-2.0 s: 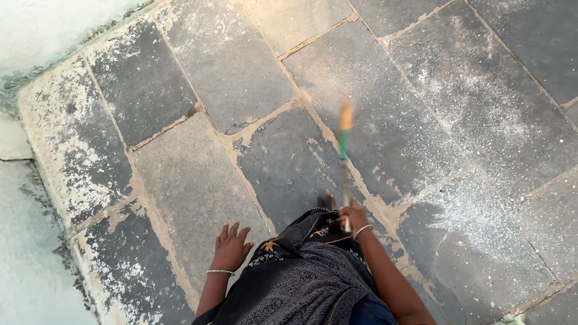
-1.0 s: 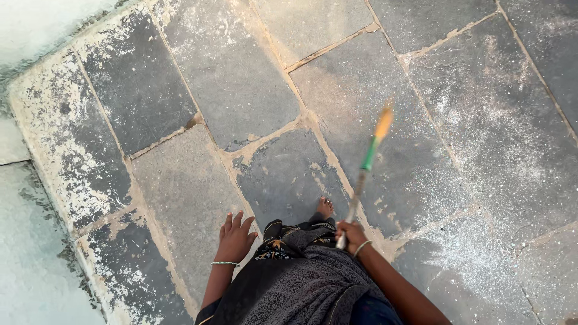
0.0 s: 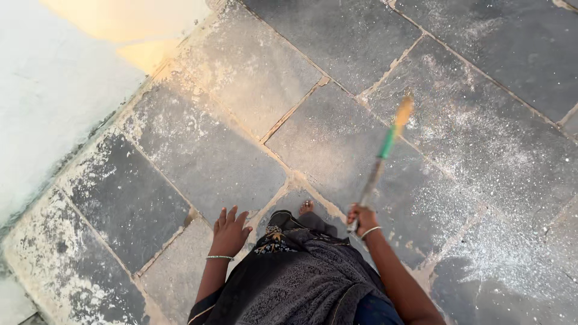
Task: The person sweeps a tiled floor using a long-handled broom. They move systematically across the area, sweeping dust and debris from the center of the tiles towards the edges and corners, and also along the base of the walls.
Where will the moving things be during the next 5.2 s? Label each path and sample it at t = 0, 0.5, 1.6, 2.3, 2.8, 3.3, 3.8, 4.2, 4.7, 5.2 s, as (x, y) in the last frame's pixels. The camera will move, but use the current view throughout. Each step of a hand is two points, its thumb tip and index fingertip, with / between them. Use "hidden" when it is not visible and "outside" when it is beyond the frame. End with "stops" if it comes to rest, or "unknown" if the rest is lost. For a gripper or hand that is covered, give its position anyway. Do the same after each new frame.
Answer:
grass broom with green collar and metal handle: (384, 153) (322, 149) (437, 87) (344, 54) (403, 46) (410, 12) (288, 9) outside outside outside
left hand: (250, 229)/(246, 213) (236, 207)/(233, 191) (252, 127)/(250, 115) (267, 99)/(264, 89) (279, 77)/(276, 67) (279, 39)/(279, 28) outside outside outside outside
right hand: (352, 205)/(352, 202) (330, 174)/(334, 175) (394, 109)/(394, 112) (349, 76)/(347, 79) (388, 87)/(386, 89) (382, 47)/(382, 51) (307, 28)/(308, 38) outside outside outside

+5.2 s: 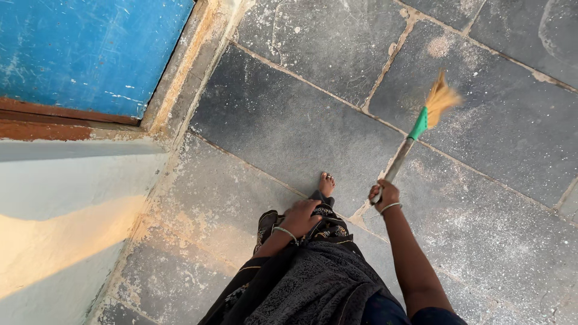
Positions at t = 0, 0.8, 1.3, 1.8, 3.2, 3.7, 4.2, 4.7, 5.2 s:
grass broom with green collar and metal handle: (414, 135) (208, 206) (241, 162) (141, 281) outside (113, 295) (157, 192) (159, 136) (136, 154)
left hand: (322, 218)/(320, 200) (241, 211)/(243, 213) (258, 213)/(243, 203) (168, 277)/(170, 280) (147, 311)/(145, 316) (147, 289)/(146, 292) (196, 219)/(181, 214) (202, 192)/(188, 183) (174, 199)/(160, 192)
right hand: (378, 180)/(379, 182) (364, 186)/(364, 185) (342, 168)/(346, 163) (295, 143)/(302, 136) (247, 141)/(255, 133) (222, 157)/(230, 146) (242, 142)/(252, 133) (279, 141)/(293, 136) (286, 147)/(296, 142)

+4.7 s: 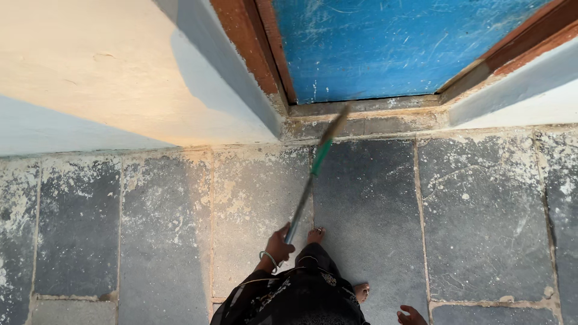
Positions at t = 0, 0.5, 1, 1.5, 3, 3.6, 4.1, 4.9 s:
grass broom with green collar and metal handle: (315, 170) (286, 159) (317, 176) (344, 167) (549, 195) (465, 238) (384, 219) (397, 276)
left hand: (291, 250)/(287, 223) (269, 226)/(263, 203) (283, 252)/(281, 225) (317, 225)/(317, 198) (409, 239)/(397, 217) (391, 241)/(388, 221) (340, 238)/(343, 219) (338, 255)/(346, 236)
right hand: (387, 300)/(394, 300) (386, 312)/(392, 310) (382, 305)/(384, 304) (380, 304)/(383, 303) (492, 218)/(493, 219) (433, 267)/(432, 271) (350, 269)/(358, 259) (357, 312)/(363, 305)

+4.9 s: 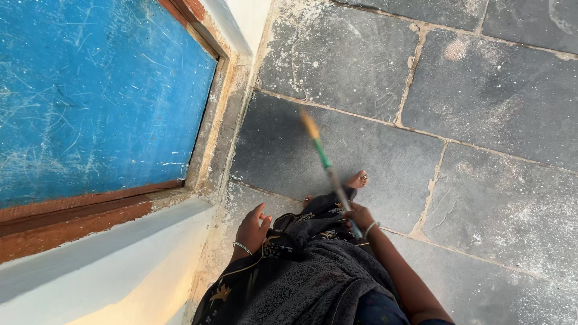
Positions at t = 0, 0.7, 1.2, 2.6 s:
grass broom with green collar and metal handle: (326, 163) (412, 158) (306, 137) (505, 105)
left hand: (270, 217)/(262, 202) (275, 207)/(270, 193) (277, 194)/(269, 181) (374, 108)/(370, 95)
right hand: (342, 211)/(343, 201) (387, 201)/(388, 200) (318, 162)/(318, 167) (467, 130)/(468, 134)

